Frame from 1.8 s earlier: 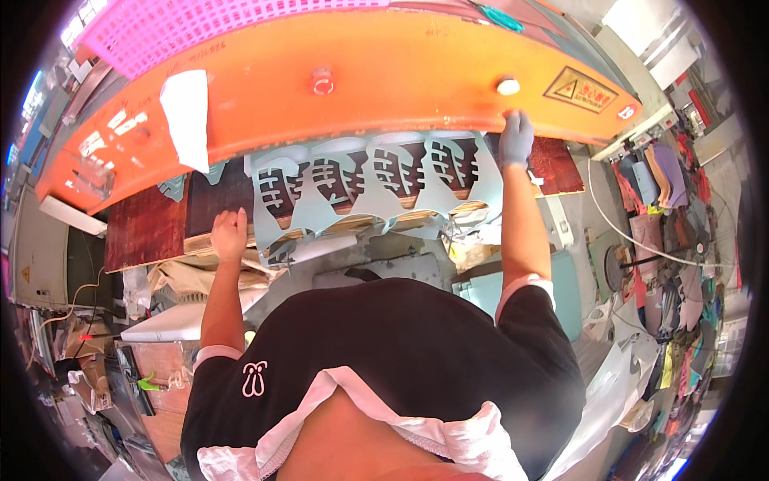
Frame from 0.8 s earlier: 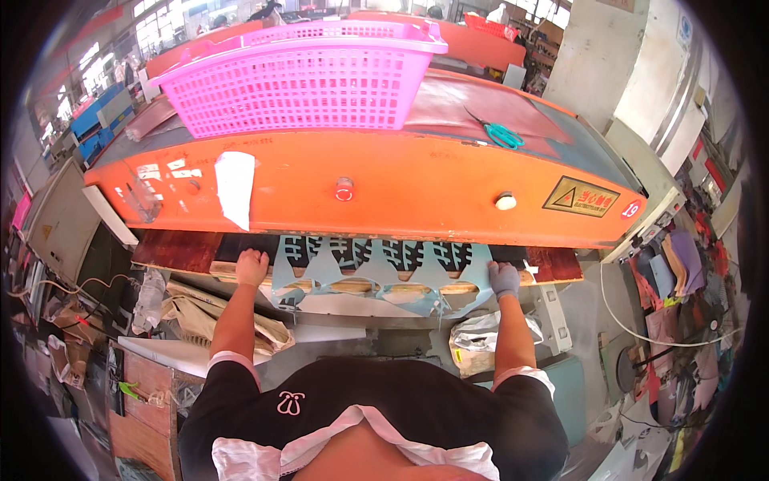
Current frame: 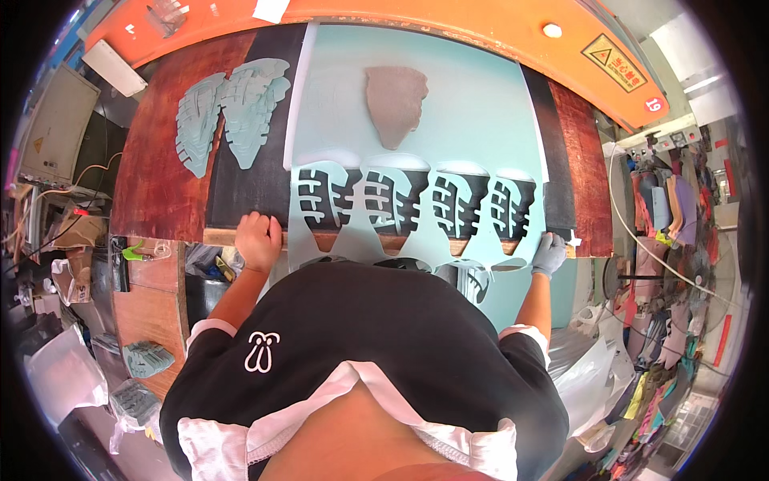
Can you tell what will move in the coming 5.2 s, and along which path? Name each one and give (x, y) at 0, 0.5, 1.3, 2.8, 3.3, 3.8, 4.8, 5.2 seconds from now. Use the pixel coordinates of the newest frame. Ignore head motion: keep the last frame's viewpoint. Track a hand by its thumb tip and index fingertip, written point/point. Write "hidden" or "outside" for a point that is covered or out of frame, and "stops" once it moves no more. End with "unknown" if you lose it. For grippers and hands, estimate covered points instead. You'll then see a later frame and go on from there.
brown metal cutting die: (395, 102) (396, 100) (459, 100) (449, 108) stops
red wooden sliding table with black mat: (373, 150) (383, 136) (383, 136) (383, 136) (383, 136) (402, 163) (412, 180) (407, 175)
left hand: (274, 220)/(267, 232) (355, 143)/(354, 123) (356, 148)/(356, 129) (355, 147)/(354, 128) (281, 210)/(275, 198) (280, 210)/(273, 224) (269, 172)/(261, 182) (279, 181)/(270, 192)
right hand: (548, 232)/(546, 234) (375, 115)/(402, 93) (441, 104)/(464, 90) (436, 116)/(459, 101) (531, 219)/(546, 219) (535, 218)/(544, 217) (534, 194)/(535, 196) (543, 202)/(540, 204)

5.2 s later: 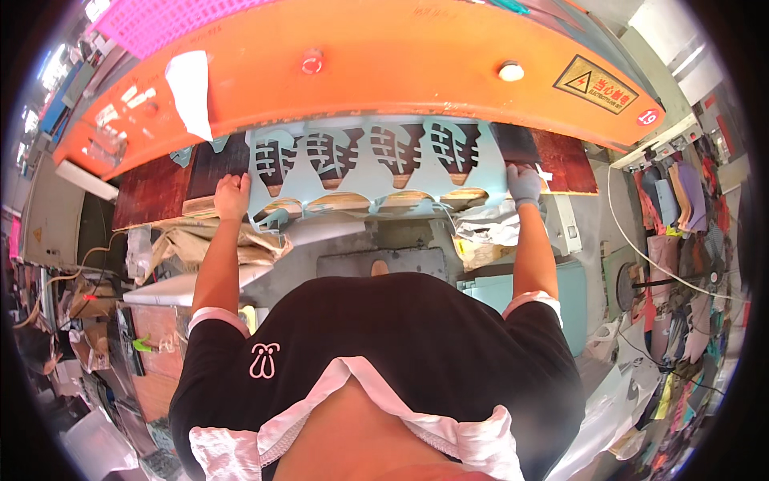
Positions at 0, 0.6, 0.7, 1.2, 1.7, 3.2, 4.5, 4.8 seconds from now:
brown metal cutting die: (382, 85) (382, 85) (382, 85) (380, 81) (432, 84) (437, 93) stops
red wooden sliding table with black mat: (361, 159) (345, 133) (343, 128) (352, 133) (352, 133) (362, 146) (364, 157) (361, 155)
left hand: (245, 176)/(239, 189) (244, 200)/(236, 214) (245, 202)/(236, 216) (281, 165)/(275, 148) (278, 171)/(274, 153) (237, 193)/(236, 201) (237, 188)/(233, 200) (244, 192)/(239, 208)
right hand: (511, 165)/(510, 171) (521, 181)/(526, 187) (503, 158)/(513, 157) (363, 103)/(389, 88) (417, 102)/(440, 88) (522, 164)/(526, 166) (501, 168)/(502, 180) (520, 182)/(519, 194)

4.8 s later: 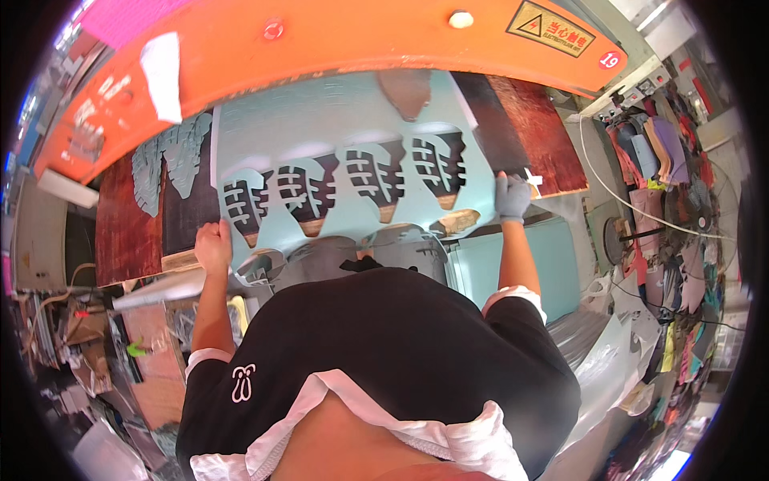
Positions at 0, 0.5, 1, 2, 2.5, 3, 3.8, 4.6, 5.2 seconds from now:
brown metal cutting die: (405, 91) (405, 91) (415, 85) (516, 131) stops
bunch of teal cut pieces: hidden hidden hidden hidden hidden (252, 169) (311, 7) (287, 155) (296, 144)
left hand: (221, 219)/(220, 235) (231, 232)/(227, 249) (228, 237)/(224, 254) (223, 193)/(230, 206) (224, 244)/(214, 238) (238, 201)/(255, 193) (250, 211)/(270, 206) (287, 190)/(304, 185) (284, 186)/(302, 178)
right hand: (501, 172)/(501, 184) (448, 120)/(467, 107) (403, 97)/(426, 75) (484, 152)/(481, 159) (502, 184)/(509, 182) (305, 183)/(294, 149) outside (312, 190)/(302, 160) (311, 138)/(316, 141)

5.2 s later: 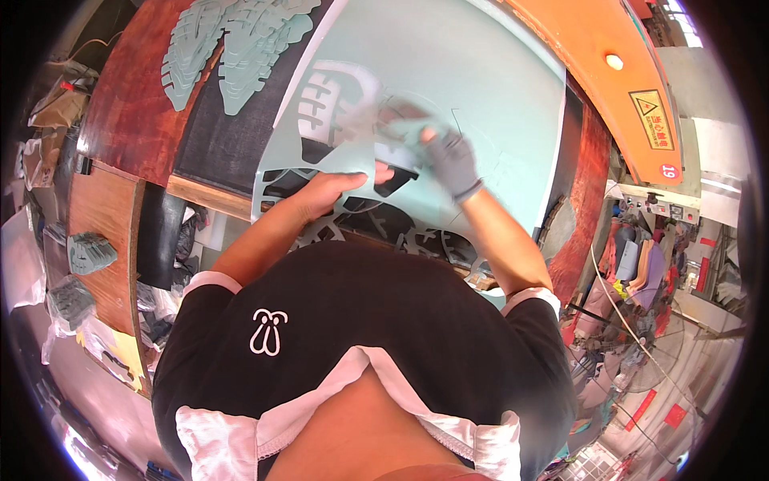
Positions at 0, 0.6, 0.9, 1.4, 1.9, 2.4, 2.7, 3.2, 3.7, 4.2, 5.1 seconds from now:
teal sheet with cutouts: (421, 132) (421, 144) (423, 141) (444, 151) (446, 150) (446, 147) (453, 147) (466, 164) (452, 150) (442, 119) (418, 104)
bunch of teal cut pieces: (396, 126) (592, 50) (458, 152) (460, 142) (458, 150) (509, 110) (606, 92) (505, 173) (503, 179) (538, 132) (522, 168)
left hand: (366, 175)/(382, 167) (358, 182)/(371, 176) (346, 181)/(338, 189) (398, 251)/(397, 223) (421, 206)/(428, 205) (420, 194)/(430, 198) (415, 192)/(426, 198) (436, 245)/(437, 233) (476, 220)/(481, 219) (466, 223)/(476, 196) (415, 240)/(423, 229)
right hand: (418, 136)/(416, 136) (614, 72)/(601, 63) (466, 190)/(468, 181) (476, 176)/(471, 164) (478, 184)/(476, 169) (540, 119)/(537, 117) (635, 108)/(624, 97) (507, 217)/(511, 209) (510, 220)/(509, 206) (583, 134)/(570, 135) (583, 155)/(562, 146)

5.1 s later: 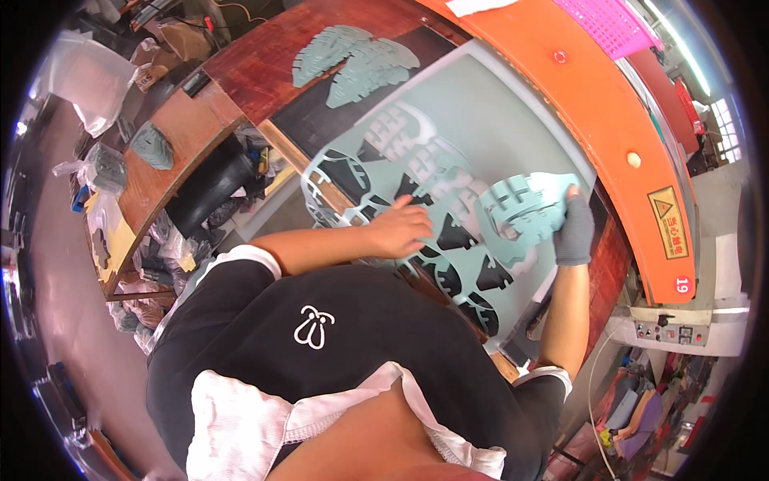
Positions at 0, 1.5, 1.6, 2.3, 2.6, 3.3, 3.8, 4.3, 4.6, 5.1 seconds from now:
brown metal cutting die: (555, 303) (555, 303) (555, 303) (555, 303) (555, 303) (555, 303) (559, 292) (556, 310) (533, 195) (419, 91)
teal sheet with cutouts: (451, 174) (451, 174) (466, 175) (449, 193) (448, 189) (444, 188) (453, 183) (449, 176) stops
bunch of teal cut pieces: (524, 214) (367, 64) stops
left hand: (415, 247)/(425, 238) (323, 154)/(325, 144) (329, 140)/(333, 135) (302, 171)/(299, 179) (347, 140)/(345, 126) (373, 103)/(366, 104) (365, 102)/(361, 97) (359, 116)/(368, 107) stops
right hand: (571, 188)/(556, 184) (496, 166)/(513, 168) (530, 245)/(544, 255) (488, 347)/(481, 353) (519, 305)/(518, 311) (541, 273)/(537, 279) (545, 285)/(567, 298) (558, 294)/(566, 303) (523, 196)/(543, 203) (410, 90)/(443, 97)

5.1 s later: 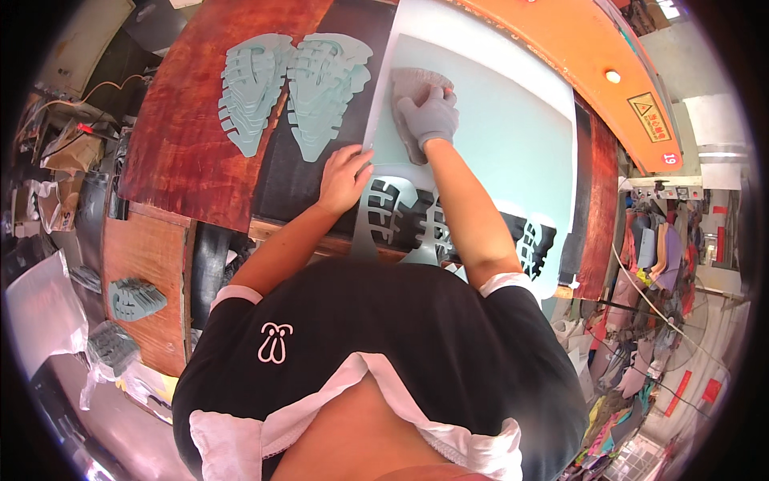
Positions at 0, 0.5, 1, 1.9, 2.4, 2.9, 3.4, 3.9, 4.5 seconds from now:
red wooden sliding table with black mat: (402, 144) (402, 144) (402, 144) (411, 153) (423, 183) (453, 192) (458, 187) (442, 184) (432, 162)
left hand: (370, 168)/(370, 153) (391, 80)/(389, 63) (385, 69)/(385, 56) (341, 223)/(333, 229) (343, 199)/(330, 204) (321, 180)/(310, 188) (317, 157)/(303, 166) (331, 210)/(320, 217) (349, 209)/(342, 208)
right hand: (404, 104)/(436, 91) (418, 166)/(440, 127) (414, 161)/(436, 123) (516, 260)/(523, 258) (591, 242)/(582, 236) (551, 238)/(550, 238) (552, 243)/(546, 244) (558, 266)/(552, 266) (549, 209)/(561, 208)

